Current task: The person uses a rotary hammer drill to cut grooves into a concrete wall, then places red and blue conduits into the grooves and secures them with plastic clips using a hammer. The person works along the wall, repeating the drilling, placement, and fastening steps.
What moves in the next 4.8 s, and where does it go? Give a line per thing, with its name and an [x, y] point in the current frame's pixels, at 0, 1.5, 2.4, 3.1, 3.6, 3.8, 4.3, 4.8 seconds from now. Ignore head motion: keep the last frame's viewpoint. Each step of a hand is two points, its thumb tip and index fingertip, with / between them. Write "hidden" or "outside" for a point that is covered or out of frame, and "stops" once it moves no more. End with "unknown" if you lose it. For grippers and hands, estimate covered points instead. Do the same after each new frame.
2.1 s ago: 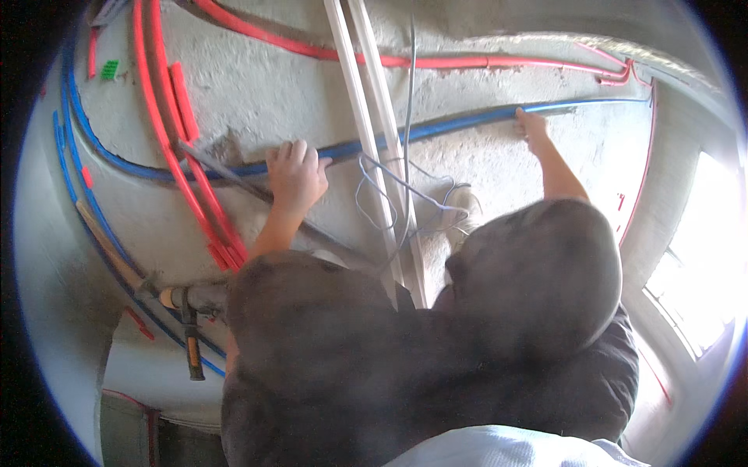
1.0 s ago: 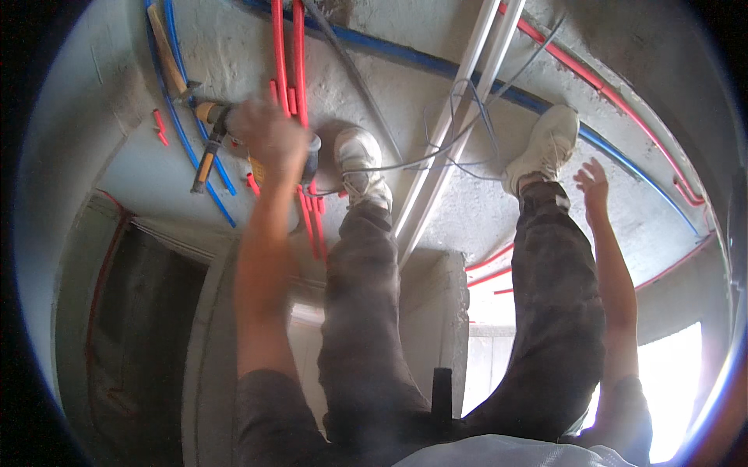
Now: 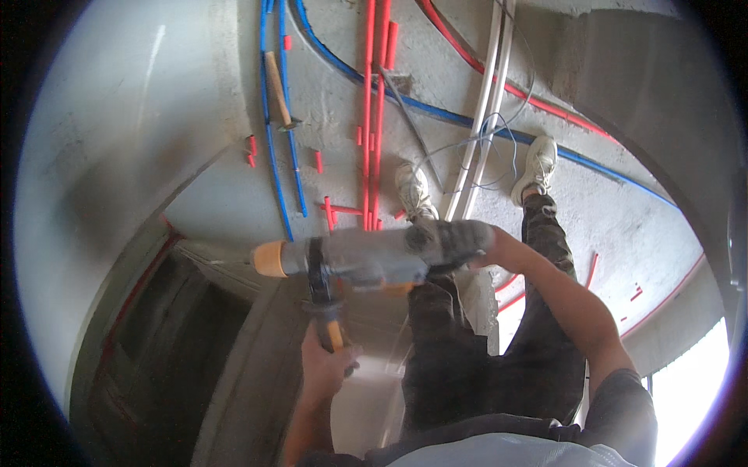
grey and orange rotary hammer drill: [374, 257] [447, 195] [435, 165] [439, 158] [434, 161] [432, 163] [428, 161] [434, 152]
left hand: [358, 347]/[340, 329] [443, 185]/[431, 178] [432, 166]/[427, 150] [437, 165]/[428, 152] [434, 167]/[424, 152] [433, 169]/[424, 152] [431, 164]/[423, 146] [433, 157]/[427, 149]
right hand: [465, 268]/[457, 232] [456, 239]/[464, 222] [441, 205]/[453, 191] [456, 202]/[465, 188] [449, 206]/[459, 192] [447, 207]/[458, 188] [433, 203]/[446, 189] [448, 187]/[455, 173]

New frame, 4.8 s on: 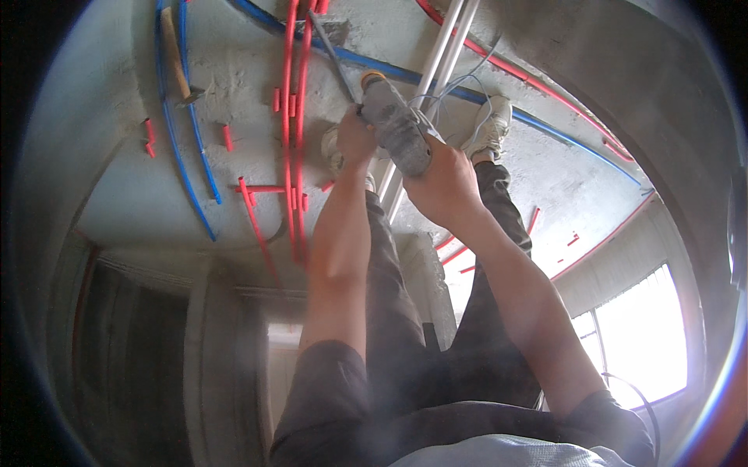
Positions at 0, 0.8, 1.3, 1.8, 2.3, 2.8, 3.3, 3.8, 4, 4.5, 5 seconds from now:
grey and orange rotary hammer drill: [395, 124] [383, 103] [374, 106] [387, 111] [403, 160] [486, 218] [502, 207] [516, 191] [541, 192] [580, 226] [563, 226]
left hand: [370, 119]/[362, 109] [372, 112]/[359, 103] [367, 102]/[360, 97] [359, 95]/[354, 88] [368, 141]/[363, 126] [425, 201]/[415, 177] [450, 186]/[441, 170] [469, 169]/[461, 152] [496, 175]/[485, 155] [546, 189]/[532, 179] [536, 201]/[522, 191]
right hand: [412, 168]/[417, 147] [407, 143]/[410, 129] [388, 151]/[397, 139] [382, 152]/[384, 146] [421, 239]/[423, 209] [542, 296]/[546, 260] [551, 279]/[556, 244] [555, 266]/[561, 227] [569, 255]/[573, 221] [597, 260]/[598, 253] [583, 266]/[580, 250]

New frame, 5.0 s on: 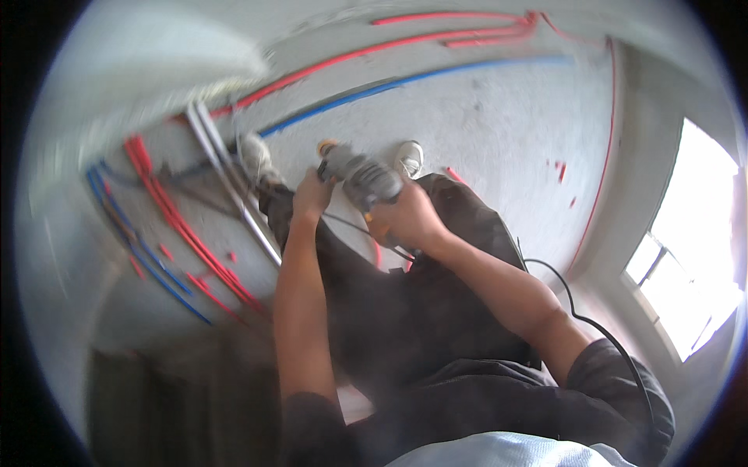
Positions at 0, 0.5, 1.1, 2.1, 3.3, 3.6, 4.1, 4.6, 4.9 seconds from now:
grey and orange rotary hammer drill: [362, 181] [310, 163] [253, 140] [316, 159] [322, 145] [332, 146] [332, 141] [333, 140] [347, 133]
long blue conduit: [316, 111] [316, 111] [316, 111] [316, 111] [324, 102] [327, 97] [329, 98] [363, 92] [368, 91]
left hand: [333, 177]/[319, 178] [293, 169]/[281, 166] [230, 132]/[231, 128] [361, 100]/[361, 98] [390, 81]/[394, 73] [399, 80]/[399, 67] [404, 78]/[408, 68] [398, 83]/[397, 74] [399, 81]/[397, 74]
right hand: [379, 212]/[381, 194] [338, 190]/[345, 182] [259, 173]/[273, 166] [282, 185]/[294, 179] [311, 202]/[317, 174] [321, 189]/[326, 169] [333, 173]/[333, 159] [331, 182]/[333, 161] [343, 171]/[350, 151]

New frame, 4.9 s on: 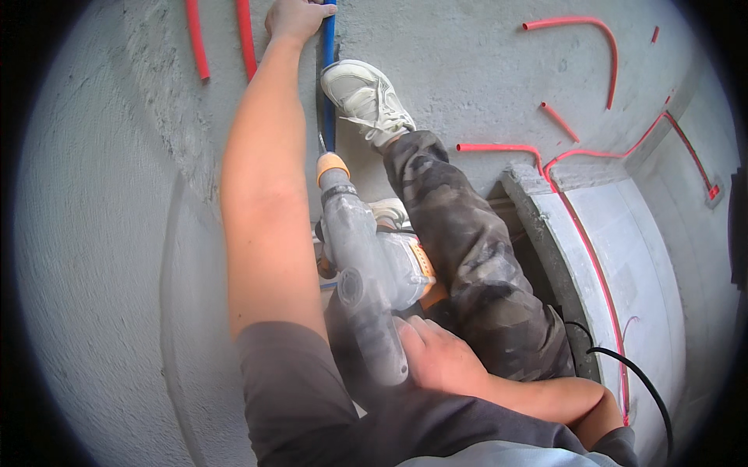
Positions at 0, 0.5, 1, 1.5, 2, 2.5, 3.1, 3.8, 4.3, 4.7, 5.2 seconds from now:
grey and orange rotary hammer drill: [369, 263] [370, 265] [374, 217] [366, 192] [358, 194] [352, 187] [345, 183] [369, 216] [374, 208] [358, 187] [354, 178]
left hand: [331, 10]/[317, 6] [329, 202]/[324, 196] [345, 199]/[334, 181] [334, 173]/[328, 161] [332, 173]/[324, 161] [335, 165]/[326, 157] [330, 164]/[321, 149] [335, 193]/[328, 179] [337, 186]/[335, 169] [340, 170]/[336, 154] [335, 163]/[336, 151]
right hand: [401, 359]/[390, 321] [389, 319]/[392, 297] [390, 296]/[393, 267] [378, 269]/[381, 246] [373, 264]/[379, 247] [367, 258]/[373, 241] [366, 254]/[366, 233] [388, 293]/[393, 274] [382, 283]/[393, 264] [356, 265]/[376, 243] [352, 255]/[369, 230]

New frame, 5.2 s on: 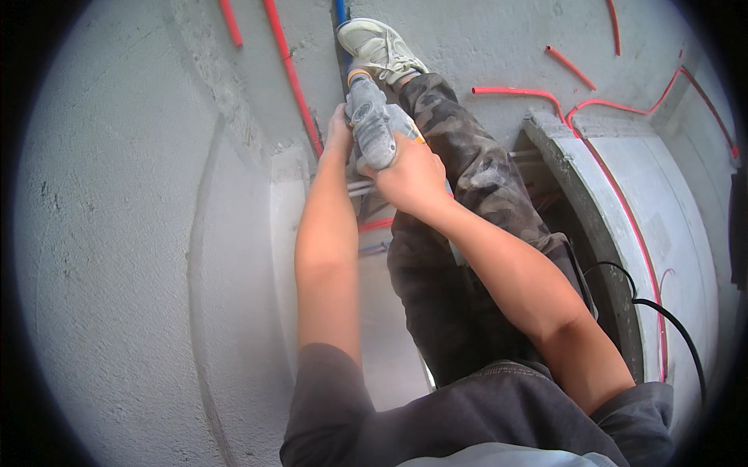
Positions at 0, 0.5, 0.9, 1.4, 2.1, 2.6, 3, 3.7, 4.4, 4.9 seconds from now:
grey and orange rotary hammer drill: [374, 121] [380, 117] [378, 115] [392, 137] [401, 211] [417, 223] [401, 230] stops
long blue conduit: [342, 14] [342, 14] [342, 14] [342, 14] [342, 14] [342, 14] [342, 14] [348, 199] [360, 173] [360, 173]
block of green plastic wall plugs: hidden hidden hidden hidden hidden [292, 251] [292, 251] [292, 251] [332, 218] [336, 220]
left hand: [358, 116]/[358, 106] [358, 113]/[356, 102] [362, 113]/[357, 100] [362, 130]/[361, 116] [388, 215]/[368, 203] [418, 253]/[399, 243] [422, 258]/[416, 257] [324, 244]/[316, 251] [338, 218]/[328, 222] [337, 222]/[331, 220]
right hand: [369, 170]/[384, 150] [378, 161]/[391, 141] [378, 159]/[390, 139] [394, 199]/[405, 173] [409, 251]/[413, 225] [412, 224]/[406, 198] [407, 204]/[403, 193] [358, 227]/[355, 223] [330, 221]/[326, 214] [335, 217]/[335, 214]

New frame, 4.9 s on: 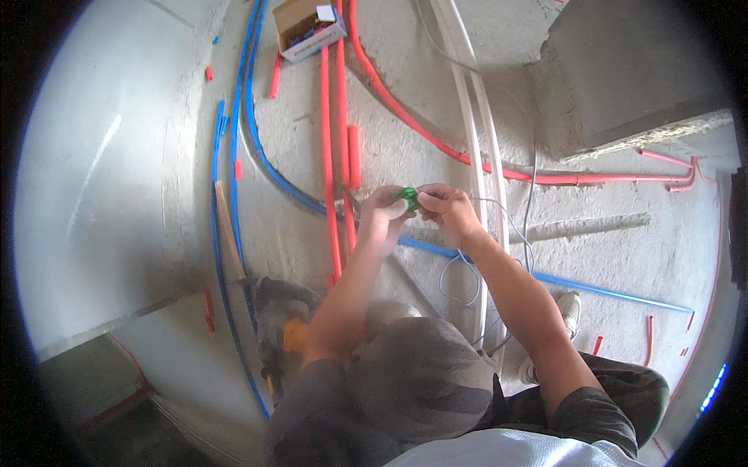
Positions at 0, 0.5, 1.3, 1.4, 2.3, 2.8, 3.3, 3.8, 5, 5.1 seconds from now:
wooden-handled hammer: [230, 237] [230, 237] [230, 237] [230, 237] [229, 232] [228, 229] [403, 276] [447, 314] [639, 274] [637, 274]
block of green plastic wall plugs: [408, 197] [386, 167] stops
single green wall plug: hidden [420, 180] [406, 237] [392, 254] hidden hidden hidden [402, 251] hidden hidden
left hand: [402, 198]/[403, 188] [387, 166]/[379, 162] [403, 239]/[411, 232] [393, 250]/[399, 247] [359, 386]/[362, 389] [241, 254]/[234, 256] [369, 269]/[369, 261] [403, 254]/[416, 241] [610, 218]/[613, 217] [607, 219]/[610, 219]
right hand: [422, 196]/[415, 197] [426, 180]/[424, 182] [628, 354]/[633, 339] [619, 367]/[624, 356] [612, 199]/[607, 190] [627, 280]/[626, 267] [450, 293]/[421, 254] [466, 343]/[459, 320] [617, 290]/[614, 300] [615, 290]/[612, 300]

